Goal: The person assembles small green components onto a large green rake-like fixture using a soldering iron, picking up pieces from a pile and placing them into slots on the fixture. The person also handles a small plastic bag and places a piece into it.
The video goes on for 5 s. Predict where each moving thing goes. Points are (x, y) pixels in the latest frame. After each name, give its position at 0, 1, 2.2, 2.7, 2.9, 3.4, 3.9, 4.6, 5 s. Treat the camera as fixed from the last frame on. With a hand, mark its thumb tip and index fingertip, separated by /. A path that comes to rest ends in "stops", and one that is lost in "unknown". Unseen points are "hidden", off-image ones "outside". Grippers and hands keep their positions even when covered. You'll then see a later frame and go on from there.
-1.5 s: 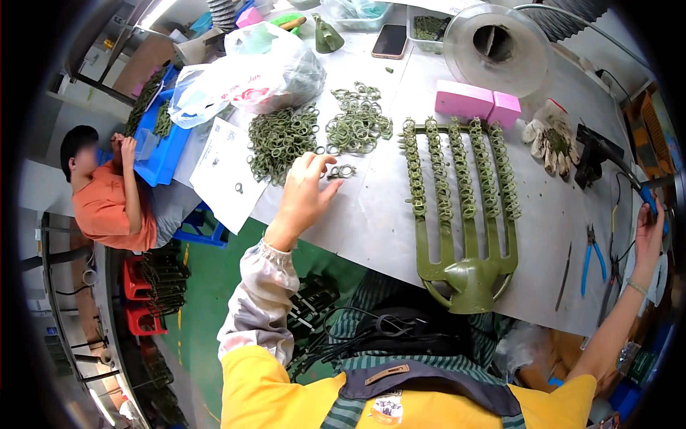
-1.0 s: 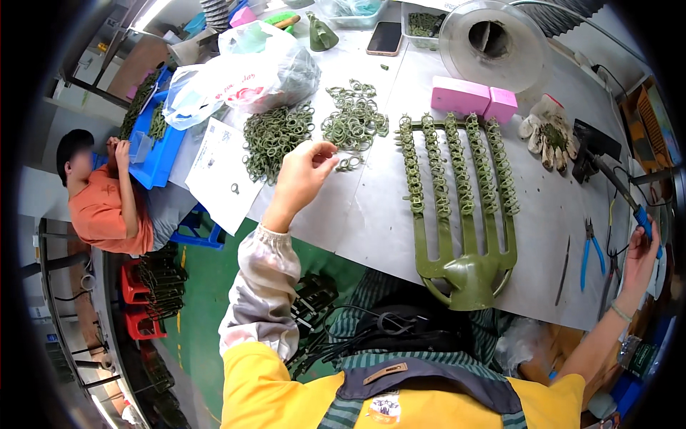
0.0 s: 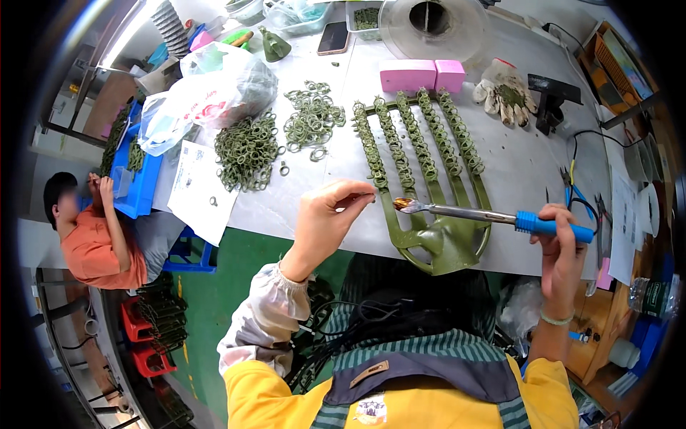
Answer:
blue-handled soldering iron: (495, 218) (486, 225) (494, 218) (490, 230) (493, 226) (487, 216) (505, 231) (507, 239) (512, 232)
handful of dark green rings: hidden hidden hidden hidden hidden hidden hidden (251, 136) (285, 169)
small green plastic ring: (284, 169) (287, 168) (395, 204) hidden hidden hidden hidden hidden hidden
small green plastic ring: hidden hidden hidden (277, 164) (293, 174) (394, 215) hidden hidden hidden
left hand: (367, 200)/(373, 190) (283, 170)/(289, 158) (384, 203)/(388, 194) (274, 177)/(278, 165) (292, 180)/(296, 168) (388, 214)/(389, 206) (331, 170)/(309, 147) (274, 127)/(259, 117) (284, 163)/(278, 156)
right hand: (563, 216)/(547, 220) (556, 214)/(541, 218) (554, 209)/(543, 213) (560, 213)/(547, 220) (562, 213)/(549, 218) (542, 205)/(530, 210) (569, 213)/(559, 220) (580, 221)/(568, 227) (585, 214)/(573, 219)

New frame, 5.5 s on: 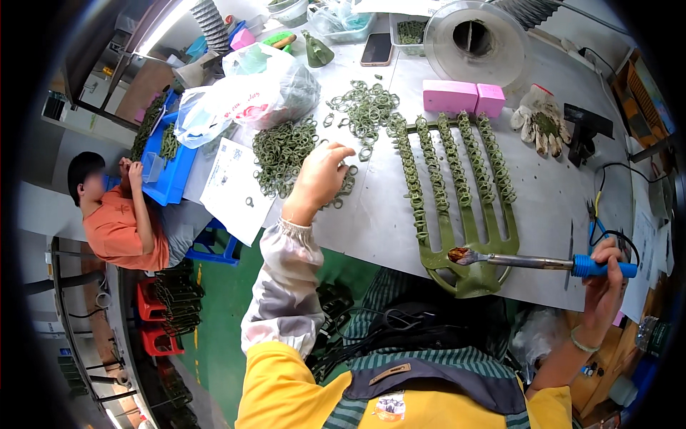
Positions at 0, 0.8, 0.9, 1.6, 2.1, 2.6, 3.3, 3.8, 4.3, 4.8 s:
blue-handled soldering iron: (542, 263) (544, 254) (544, 253) (527, 228) (540, 248) (539, 248) (543, 242) (540, 241) (541, 238) (528, 228)
small green plastic ring: hidden (338, 169) (336, 165) (445, 218) hidden hidden hidden hidden hidden hidden
small green plastic ring: hidden hidden hidden hidden (361, 161) (355, 164) (398, 214) (368, 207) (412, 220) (446, 226)
left hand: (344, 166)/(349, 154) (338, 169)/(339, 163) (337, 167)/(337, 161) (442, 217)/(446, 210) (365, 168)/(364, 159) (352, 167)/(355, 160) (396, 219)/(405, 204) (369, 211)/(373, 203) (407, 232)/(413, 220) (440, 225)/(446, 218)
right hand: (613, 258)/(601, 261) (612, 251)/(602, 254) (610, 249)/(600, 252) (575, 224)/(566, 227) (598, 239)/(588, 243) (600, 240)/(589, 245) (600, 235)/(590, 241) (600, 234)/(590, 239) (598, 231)/(589, 236) (576, 221)/(568, 224)

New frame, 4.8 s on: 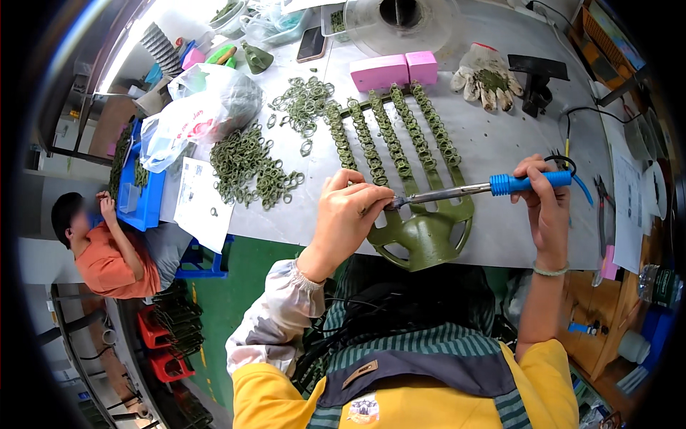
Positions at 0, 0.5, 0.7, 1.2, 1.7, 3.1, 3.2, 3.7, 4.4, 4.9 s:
blue-handled soldering iron: (478, 188) (495, 204) (496, 205) (493, 194) (500, 195) (505, 182) (513, 186) (515, 199) (502, 184) (519, 197)
small green plastic ring: hidden hidden (299, 175) (391, 206) (396, 209) hidden hidden hidden hidden hidden
small green plastic ring: hidden hidden hidden hidden hidden hidden hidden (288, 188) (413, 190) hidden
left hand: (385, 200)/(389, 192) (305, 180)/(311, 168) (299, 180)/(300, 170) (380, 211)/(385, 201) (383, 206)/(385, 197) (408, 182)/(410, 172) (410, 182)/(412, 172) (287, 202)/(290, 194) (410, 191)/(412, 182) (342, 165)/(343, 157)
right hand: (534, 171)/(524, 175) (561, 179)/(551, 188) (564, 180)/(552, 189) (553, 172)/(545, 176) (562, 172)/(553, 178) (562, 171)/(553, 175) (574, 175)/(565, 179) (582, 180)/(572, 186) (559, 170)/(550, 172) (584, 178)/(574, 183)

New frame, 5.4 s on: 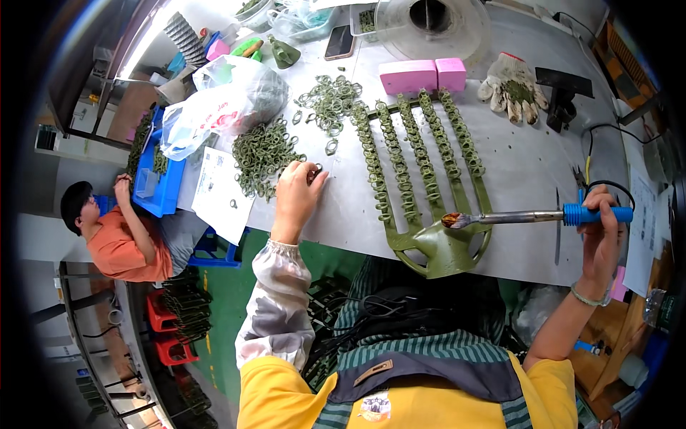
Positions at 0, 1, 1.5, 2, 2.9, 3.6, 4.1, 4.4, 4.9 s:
blue-handled soldering iron: (538, 216) (524, 202) (542, 216) (547, 218) (547, 198) (552, 211) (546, 204) (542, 200) (550, 217)
small green plastic ring: (316, 171) (441, 209) hidden hidden hidden hidden hidden hidden hidden
small green plastic ring: hidden hidden hidden (305, 156) (459, 187) hidden hidden hidden hidden
small green plastic ring: hidden hidden hidden hidden hidden (295, 141) (461, 196) (461, 197) hidden
left hand: (319, 175)/(314, 172) (437, 209)/(439, 202) (335, 158)/(336, 151) (307, 159)/(302, 158) (455, 188)/(458, 178) (299, 156)/(299, 152) (453, 195)/(458, 186) (456, 196)/(458, 188) (306, 186)/(305, 178)
right hand: (604, 203)/(593, 208) (579, 189)/(571, 188) (605, 201)/(595, 205) (609, 206)/(600, 211) (602, 196)/(594, 195) (613, 205)/(603, 209) (603, 199)/(595, 199) (594, 194)/(586, 194) (610, 208)/(602, 213)

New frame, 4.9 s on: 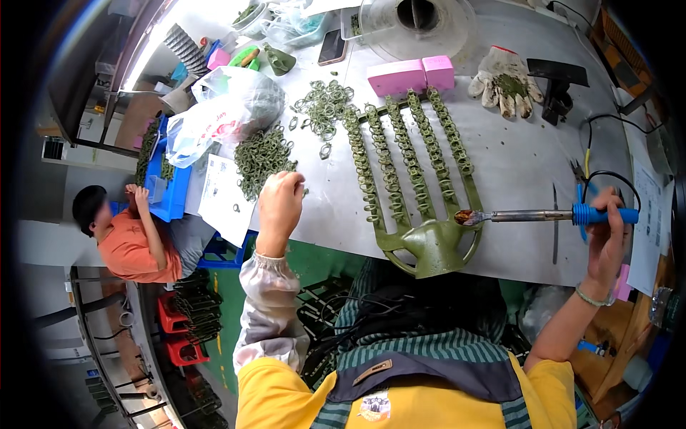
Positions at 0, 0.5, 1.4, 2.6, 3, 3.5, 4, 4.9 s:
blue-handled soldering iron: (548, 214) (550, 216) (544, 206) (563, 214) (566, 205) (563, 201) (553, 190) (568, 217)
small green plastic ring: hidden hidden hidden (357, 165) (455, 176) (465, 174) (474, 182) hidden
left hand: (305, 187)/(304, 180) (324, 187)/(316, 178) (452, 203)/(455, 193) (351, 169)/(359, 161) (457, 184)/(464, 172) (456, 181)/(463, 172) (472, 182)/(476, 174) (300, 184)/(301, 177)
right hand: (612, 205)/(603, 210) (618, 209)/(609, 213) (603, 199)/(595, 199) (626, 213)/(616, 214) (623, 207)/(615, 206) (619, 204)/(611, 203) (603, 192)/(595, 188) (629, 217)/(619, 217)

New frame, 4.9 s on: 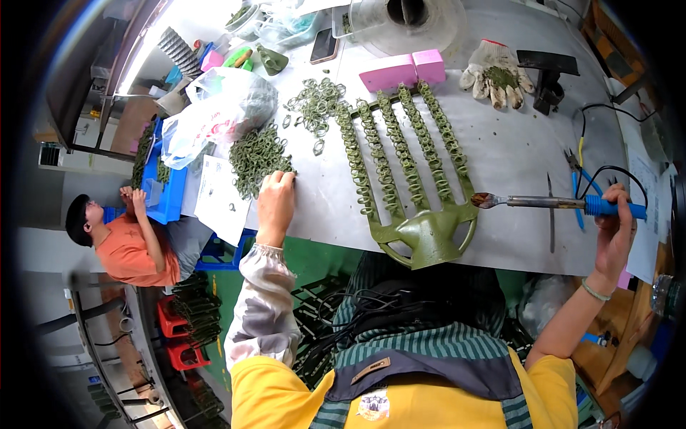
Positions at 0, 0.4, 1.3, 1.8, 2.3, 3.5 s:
blue-handled soldering iron: (560, 203) (557, 195) (557, 204) (562, 206) (558, 200) (583, 178)
small green plastic ring: (293, 175) (436, 177) hidden hidden hidden hidden
small green plastic ring: hidden hidden hidden (304, 172) (462, 193) hidden
left hand: (291, 184)/(291, 178) (425, 182)/(429, 170) (302, 152)/(297, 154) (306, 171)/(299, 171) (455, 194)/(461, 184) (390, 251)/(387, 216)
right hand: (621, 199)/(612, 199) (616, 193)/(607, 192) (619, 195)/(610, 196) (625, 200)/(615, 202) (616, 195)/(609, 193) (641, 193)/(632, 189)

